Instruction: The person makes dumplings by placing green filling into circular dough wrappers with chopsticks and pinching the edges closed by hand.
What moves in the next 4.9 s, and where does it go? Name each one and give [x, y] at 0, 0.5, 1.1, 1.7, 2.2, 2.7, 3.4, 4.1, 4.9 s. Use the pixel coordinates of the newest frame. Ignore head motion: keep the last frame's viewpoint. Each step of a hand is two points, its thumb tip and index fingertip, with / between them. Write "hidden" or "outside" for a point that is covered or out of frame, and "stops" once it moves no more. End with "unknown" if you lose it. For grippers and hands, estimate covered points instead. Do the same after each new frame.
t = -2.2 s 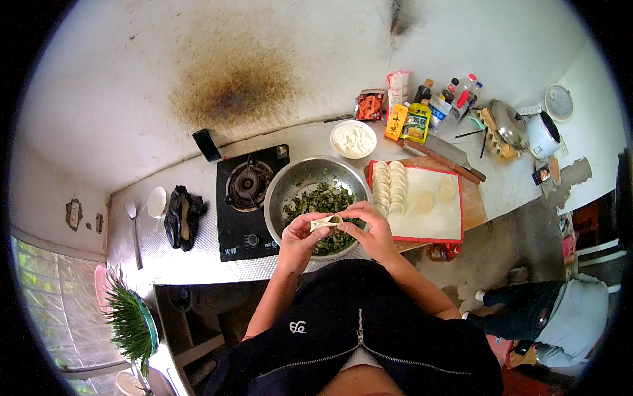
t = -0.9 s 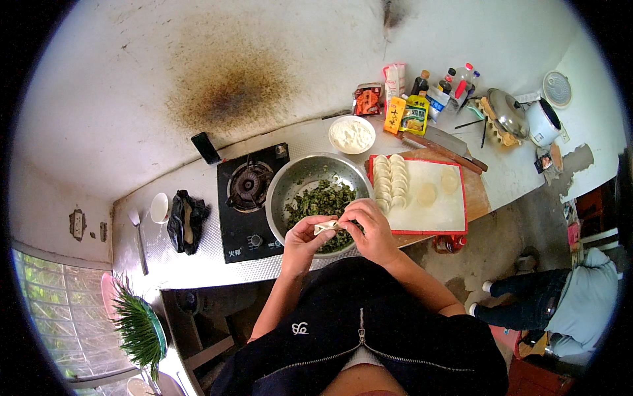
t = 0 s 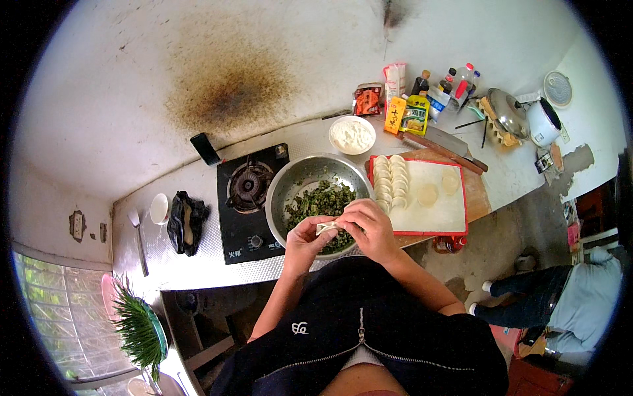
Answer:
folded dumpling: [326, 227] [330, 226] [331, 226] [336, 223] [339, 219] [340, 219] [347, 223] stops
left hand: [333, 233]/[331, 220] [339, 231]/[336, 220] [343, 230]/[339, 217] [343, 229]/[341, 216] [344, 226]/[346, 216] [345, 227]/[347, 218] [340, 225]/[347, 219] [335, 223]/[342, 217] [339, 227]/[342, 217]
right hand: [342, 226]/[342, 217] [344, 221]/[345, 217] [343, 225]/[345, 220] [348, 225]/[347, 218] [351, 221]/[351, 215] [350, 217]/[352, 212] [363, 210]/[360, 214] [358, 218]/[357, 229] [354, 224]/[358, 227]

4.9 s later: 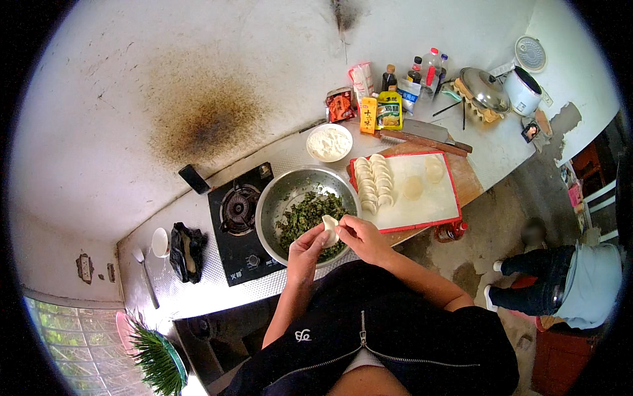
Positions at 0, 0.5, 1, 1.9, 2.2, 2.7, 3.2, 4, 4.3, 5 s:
folded dumpling: [330, 230] [328, 231] [324, 230] [321, 226] [322, 226] [327, 231] [327, 233] [328, 221] [382, 206] [381, 207]
left hand: [324, 234]/[326, 224] [323, 236]/[325, 228] [321, 234]/[320, 227] [318, 230]/[315, 222] [319, 231]/[316, 222] [328, 237]/[325, 228] [329, 235]/[326, 228] [313, 206]/[333, 205] [306, 213]/[320, 209] [304, 219]/[317, 216]
right hand: [337, 229]/[343, 231] [337, 230]/[342, 234] [338, 231]/[343, 236] [338, 229]/[338, 235] [337, 228]/[339, 230] [339, 225]/[339, 223] [336, 238]/[330, 216] [336, 232]/[327, 218] [380, 214]/[379, 203] [376, 214]/[378, 206]

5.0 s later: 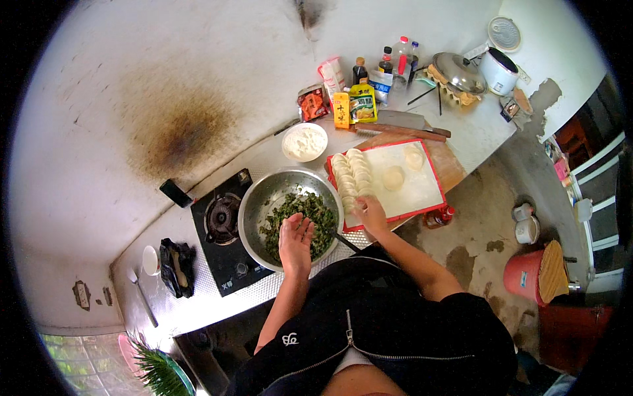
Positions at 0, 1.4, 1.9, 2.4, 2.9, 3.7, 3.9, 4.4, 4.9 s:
round dough wrapper: [393, 178] [358, 196] [273, 224] [268, 234] [269, 235] [275, 233] stops
pair of black chopsticks: [347, 243] [347, 243] [342, 245] [332, 198] [340, 199] [345, 206] [346, 206] [347, 206] [346, 198]
left hand: [284, 222]/[297, 218] [298, 219]/[310, 213] [272, 224]/[275, 215] [272, 232]/[270, 223] stops
right hand: [358, 209]/[360, 200] [363, 191]/[362, 185] [351, 244]/[335, 242] [333, 199]/[334, 195] [343, 197]/[342, 195] [343, 205]/[341, 204] [345, 205]/[343, 204] [346, 205]/[344, 204] [347, 196]/[342, 194]

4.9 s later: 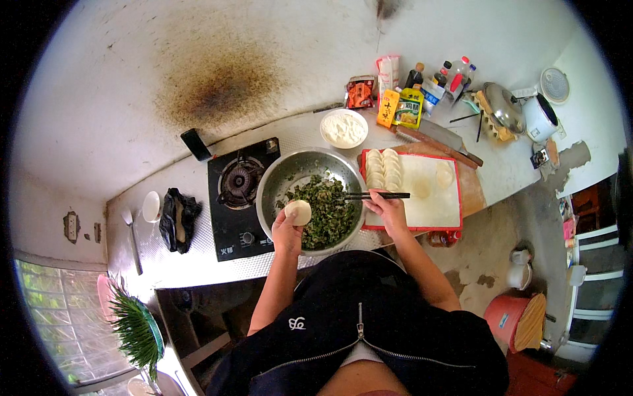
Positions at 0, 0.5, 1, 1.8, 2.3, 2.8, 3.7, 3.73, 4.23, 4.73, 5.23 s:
round dough wrapper: [298, 213] [312, 205] [310, 201] [312, 207] [311, 209] [312, 210] [312, 210] [312, 210] [310, 212] [315, 215] [317, 216]
pair of black chopsticks: [374, 196] [368, 215] [351, 238] [364, 197] [362, 198] [369, 192] [359, 205] [359, 205] [371, 197] [360, 205] [363, 204]
left hand: [295, 211]/[294, 202] [298, 200]/[307, 193] [296, 199]/[305, 192] [298, 200]/[310, 193] [297, 203]/[308, 196] [298, 204]/[310, 198] [300, 205]/[311, 199] [300, 205]/[311, 199] [296, 206]/[309, 200] stops
right hand: [375, 194]/[370, 191] [359, 215]/[354, 205] [354, 238]/[340, 230] [377, 193]/[371, 189] [373, 195]/[367, 191] [380, 191]/[374, 188] [366, 202]/[360, 199] [365, 202]/[359, 200] [379, 193]/[373, 189] [371, 199]/[365, 198] [373, 199]/[368, 198]

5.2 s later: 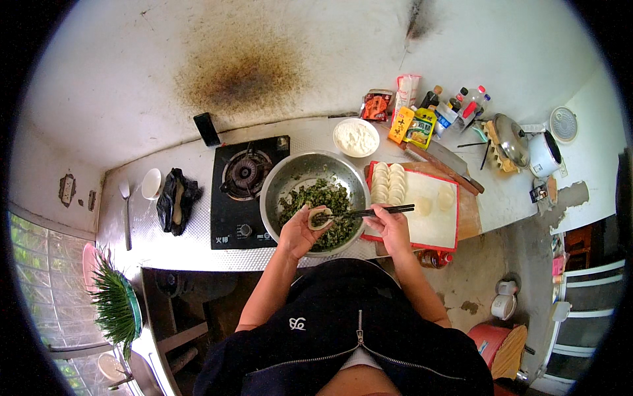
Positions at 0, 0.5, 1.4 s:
round dough wrapper: [319, 218] [305, 212] [331, 225]
pair of black chopsticks: [368, 212] [359, 228] hidden
left hand: [303, 206]/[316, 206] [291, 205]/[303, 202] [338, 226]/[342, 217]
right hand: [377, 209]/[372, 208] [357, 232]/[353, 224] [342, 226]/[345, 220]

